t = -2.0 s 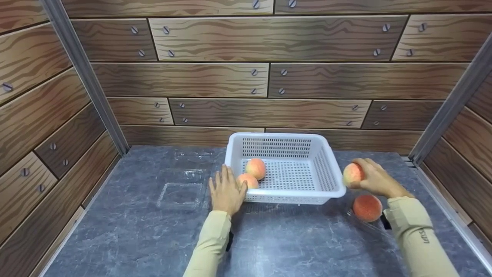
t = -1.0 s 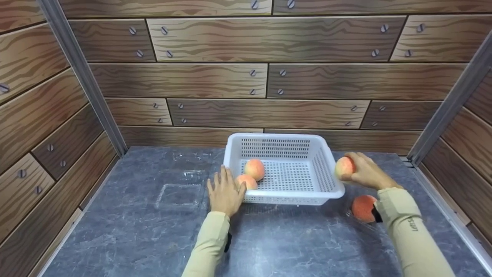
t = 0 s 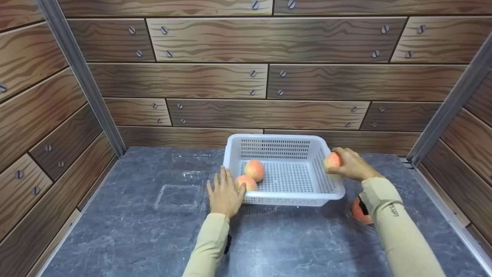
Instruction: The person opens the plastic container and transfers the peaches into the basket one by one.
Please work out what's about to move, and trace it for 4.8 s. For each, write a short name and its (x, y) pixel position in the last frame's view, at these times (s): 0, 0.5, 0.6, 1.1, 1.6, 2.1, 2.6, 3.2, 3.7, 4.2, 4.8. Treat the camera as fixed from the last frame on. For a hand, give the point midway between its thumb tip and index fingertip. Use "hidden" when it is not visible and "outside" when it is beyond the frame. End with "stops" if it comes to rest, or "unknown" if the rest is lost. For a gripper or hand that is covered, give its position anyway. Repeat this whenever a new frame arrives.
yellow-red peach: (334, 163) (330, 161) (327, 161) (322, 164) (316, 167) (311, 174) (307, 180) (306, 183) (305, 184) (306, 181) (305, 174)
right hand: (334, 164) (329, 162) (327, 162) (321, 163) (316, 167) (311, 174) (308, 182) (307, 184) (310, 185) (314, 183) (312, 180)

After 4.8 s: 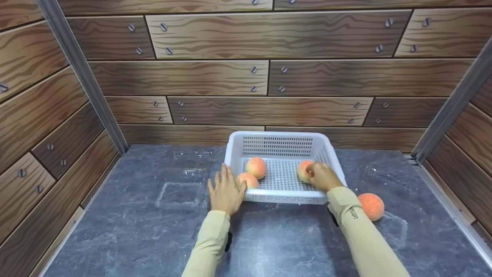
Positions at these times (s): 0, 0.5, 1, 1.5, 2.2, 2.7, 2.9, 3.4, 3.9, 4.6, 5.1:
right hand: (314, 178) (314, 178) (315, 177) (318, 176) (321, 173) (325, 173) (326, 174) (329, 175) (332, 175) (336, 177) (339, 179)

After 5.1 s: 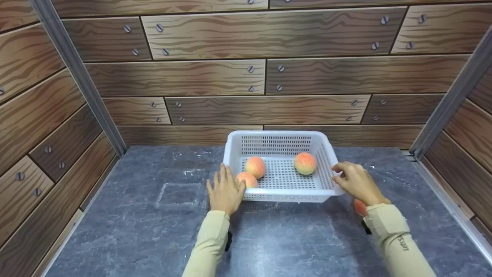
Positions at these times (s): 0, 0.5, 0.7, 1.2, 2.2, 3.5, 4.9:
right hand: (338, 177) (342, 179) (344, 179) (350, 182) (357, 188) (363, 195) (364, 201)

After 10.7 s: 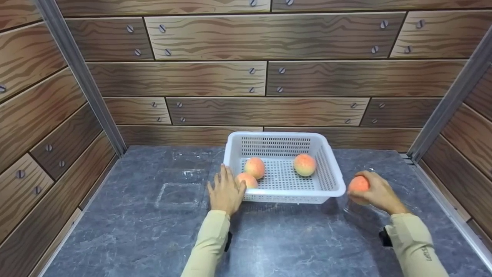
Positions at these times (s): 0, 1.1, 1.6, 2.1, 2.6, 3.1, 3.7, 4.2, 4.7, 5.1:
orange-red peach: (360, 189) (357, 182) (355, 176) (351, 174) (345, 172) (342, 171) (336, 171) (332, 170) (325, 171) (323, 172)
right hand: (356, 188) (353, 179) (352, 174) (346, 175) (342, 174) (337, 173) (332, 173) (329, 171) (322, 173) (320, 173)

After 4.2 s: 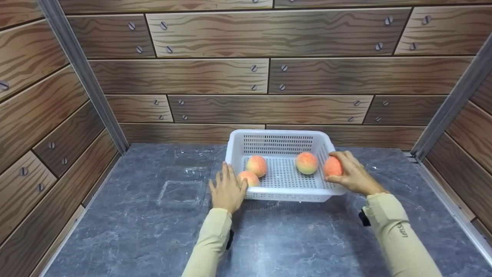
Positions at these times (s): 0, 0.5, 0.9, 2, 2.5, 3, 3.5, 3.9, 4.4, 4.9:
orange-red peach: (334, 168) (328, 170) (325, 171) (320, 173) (317, 174) (313, 177) (311, 176) stops
right hand: (332, 170) (324, 172) (323, 172) (318, 174) (316, 176) (313, 177) stops

